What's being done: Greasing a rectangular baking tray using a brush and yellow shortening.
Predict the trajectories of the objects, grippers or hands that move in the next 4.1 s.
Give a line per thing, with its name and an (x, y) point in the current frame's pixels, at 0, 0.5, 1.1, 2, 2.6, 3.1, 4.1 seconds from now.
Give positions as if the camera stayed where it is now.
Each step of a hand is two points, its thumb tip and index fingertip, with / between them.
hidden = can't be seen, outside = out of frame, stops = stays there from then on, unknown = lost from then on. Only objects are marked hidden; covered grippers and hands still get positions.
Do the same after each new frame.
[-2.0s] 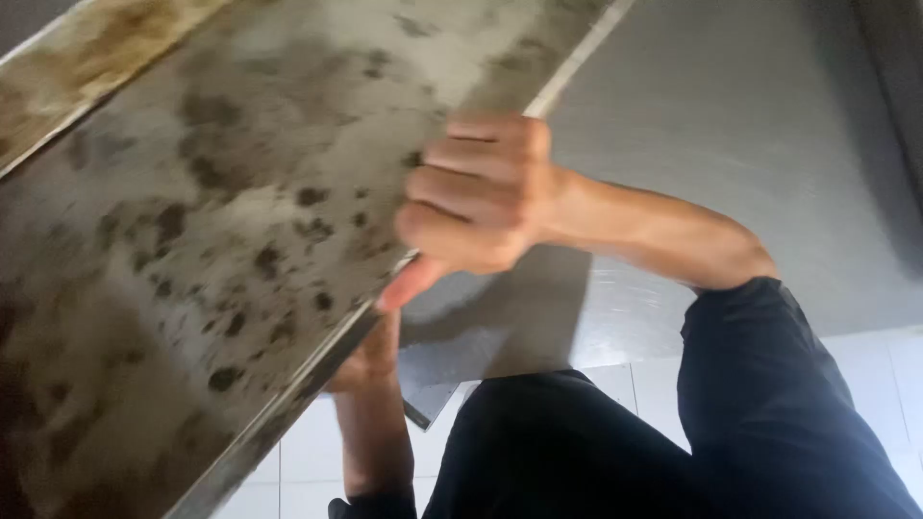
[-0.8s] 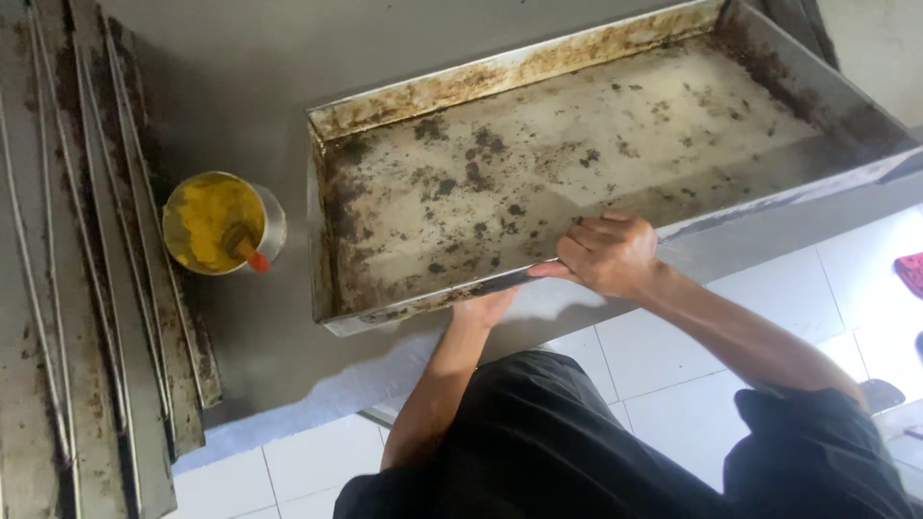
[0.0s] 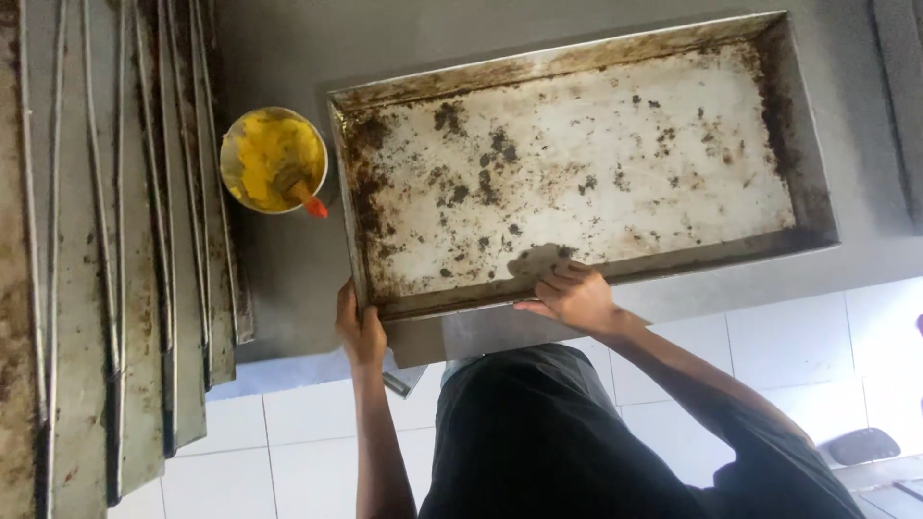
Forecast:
stained rectangular metal baking tray: (577, 170) (570, 170) (567, 176) (579, 186) (577, 190) (584, 188) (577, 188)
brush with orange-tipped handle: (303, 195) (303, 195) (293, 155) (479, 195) (566, 268) (639, 138) (687, 170)
left hand: (368, 310)/(359, 273) (368, 312)/(358, 280) (367, 313)/(358, 281) (374, 278)/(362, 266) (372, 277)/(351, 261) (373, 278)/(346, 264) (363, 280)/(353, 264)
right hand: (518, 309)/(553, 298) (345, 258)/(310, 200) (325, 138)/(315, 134) (476, 190)/(478, 200) (573, 272)/(570, 272) (640, 136)/(643, 149) (689, 172)/(677, 173)

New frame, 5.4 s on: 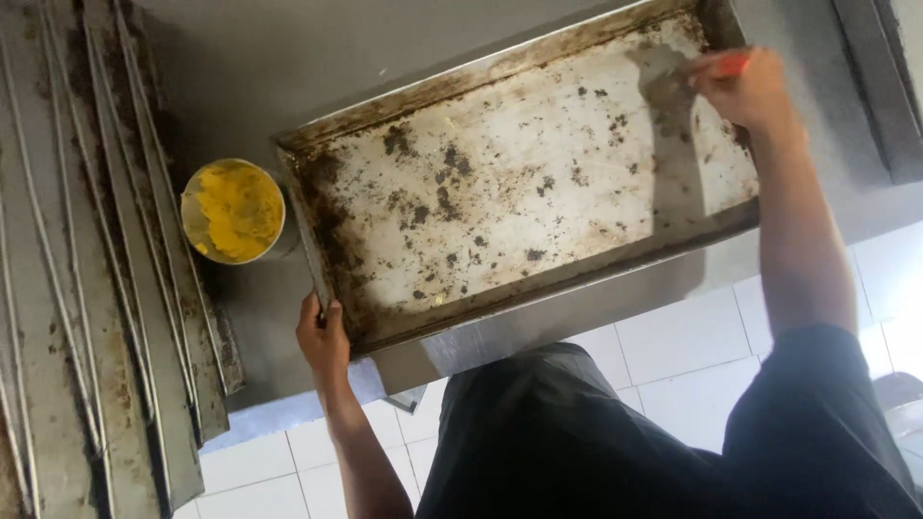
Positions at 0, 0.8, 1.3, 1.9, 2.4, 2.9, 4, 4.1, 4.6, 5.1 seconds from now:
stained rectangular metal baking tray: (529, 174) (552, 165) (541, 180) (550, 176) (547, 170) (542, 177) stops
brush with orange-tipped handle: (702, 72) (336, 194) (587, 96) (568, 102) (332, 219) (618, 102) (408, 186) (468, 153) (722, 93) (463, 172)
right hand: (687, 89)/(685, 81) (343, 198)/(319, 188) (588, 105)/(577, 91) (572, 120)/(578, 124) (362, 223)/(341, 212) (612, 109)/(592, 95) (419, 200)/(389, 195) (478, 158)/(462, 154) (715, 104)/(709, 83) (470, 189)/(473, 199)

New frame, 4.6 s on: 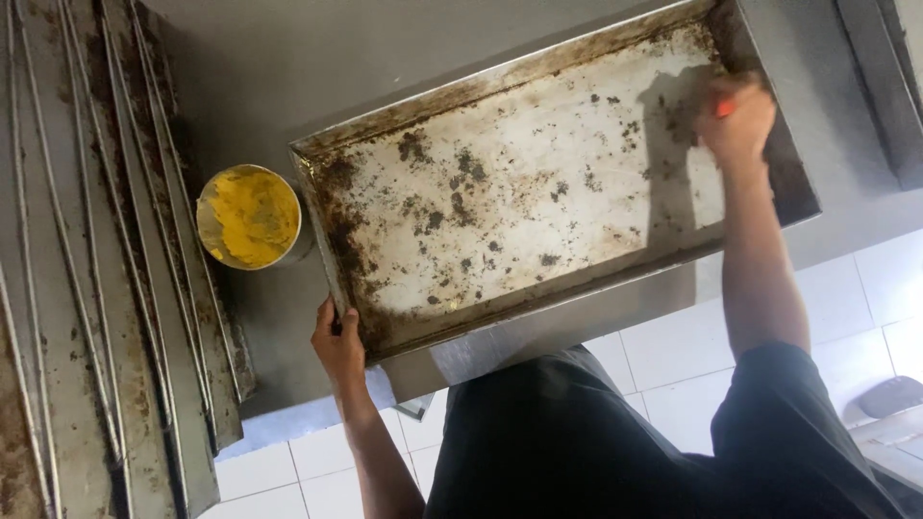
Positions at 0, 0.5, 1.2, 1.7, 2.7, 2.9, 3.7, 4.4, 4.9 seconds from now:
brush with orange-tipped handle: (725, 95) (468, 180) (545, 148) (687, 126) (439, 208) (573, 159) (529, 182) (431, 232) (720, 122)
right hand: (718, 106)/(712, 85) (476, 196)/(479, 206) (547, 166)/(530, 141) (680, 150)/(704, 145) (447, 219)/(423, 214) (566, 166)/(557, 161) (546, 201)/(548, 201) (441, 248)/(417, 237) (718, 128)/(710, 114)

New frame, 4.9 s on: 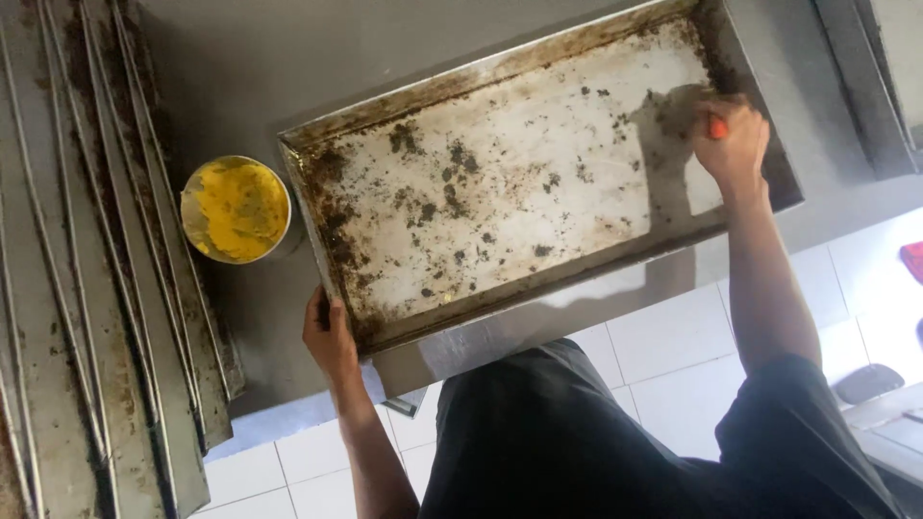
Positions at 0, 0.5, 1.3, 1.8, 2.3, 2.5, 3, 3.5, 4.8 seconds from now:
brush with orange-tipped handle: (710, 115) (527, 176) (502, 188) (691, 134) (430, 226) (364, 271) (550, 178) (690, 137) (580, 172)
right hand: (708, 121)/(700, 108) (534, 192)/(538, 195) (513, 202)/(481, 189) (686, 160)/(706, 155) (425, 239)/(419, 237) (367, 282)/(350, 275) (556, 201)/(529, 176) (677, 158)/(706, 149) (585, 198)/(559, 171)

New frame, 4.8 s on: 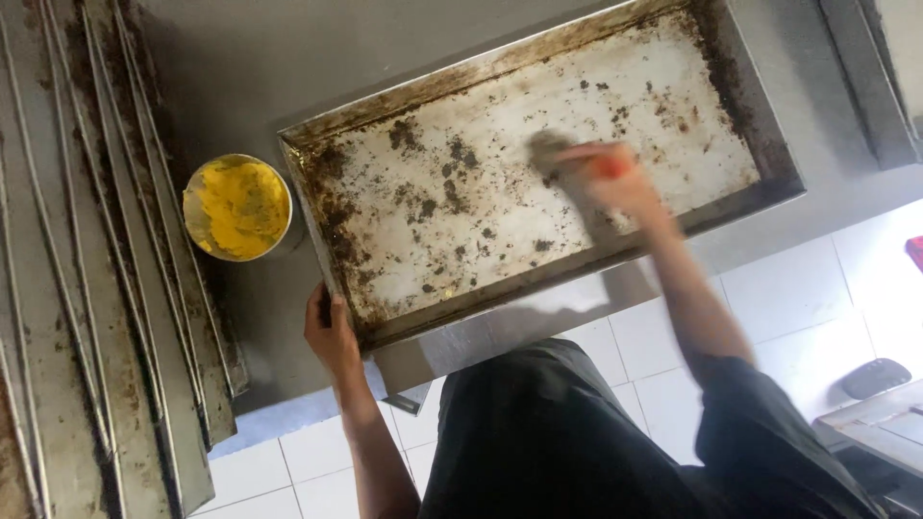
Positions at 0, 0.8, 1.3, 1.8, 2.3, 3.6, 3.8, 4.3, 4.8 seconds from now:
brush with orange-tipped handle: (578, 163) (489, 207) (406, 254) (702, 130) (583, 184) (718, 131) (670, 166) (415, 265) (508, 218)
right hand: (584, 188)/(557, 162) (477, 224)/(485, 214) (427, 263)/(399, 262) (700, 143)/(673, 131) (588, 213)/(605, 210) (710, 134)/(705, 128) (675, 190)/(699, 177) (419, 271)/(397, 271) (522, 239)/(488, 222)

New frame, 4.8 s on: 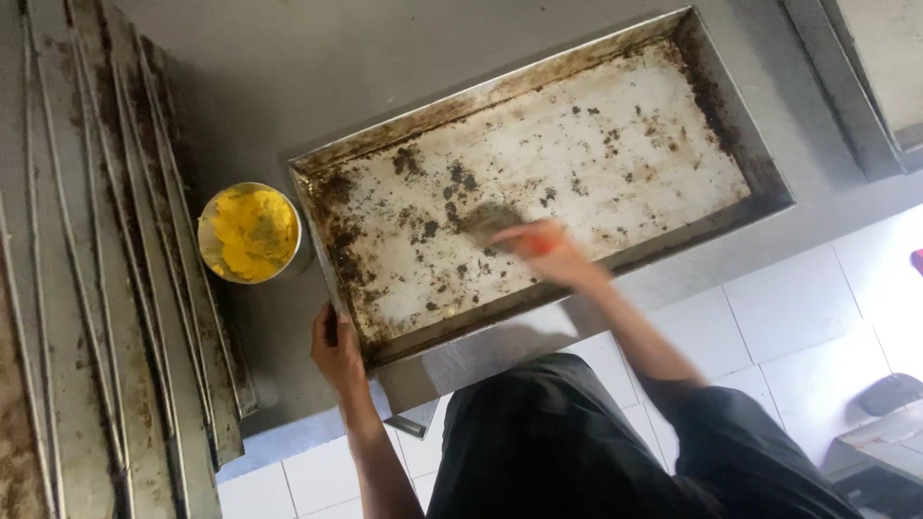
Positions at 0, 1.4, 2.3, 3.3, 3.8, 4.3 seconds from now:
stained rectangular metal baking tray: (537, 189) (530, 191) (520, 195) stops
brush with orange-tipped handle: (512, 241) (411, 336) (671, 224) (481, 312) (724, 210) (649, 189)
left hand: (340, 315)/(329, 301) (348, 332)/(327, 306) (340, 331)/(318, 308) stops
right hand: (526, 261)/(492, 245) (418, 340)/(399, 336) (667, 237)/(677, 217) (489, 325)/(473, 313) (724, 220)/(706, 214) (663, 203)/(671, 208)

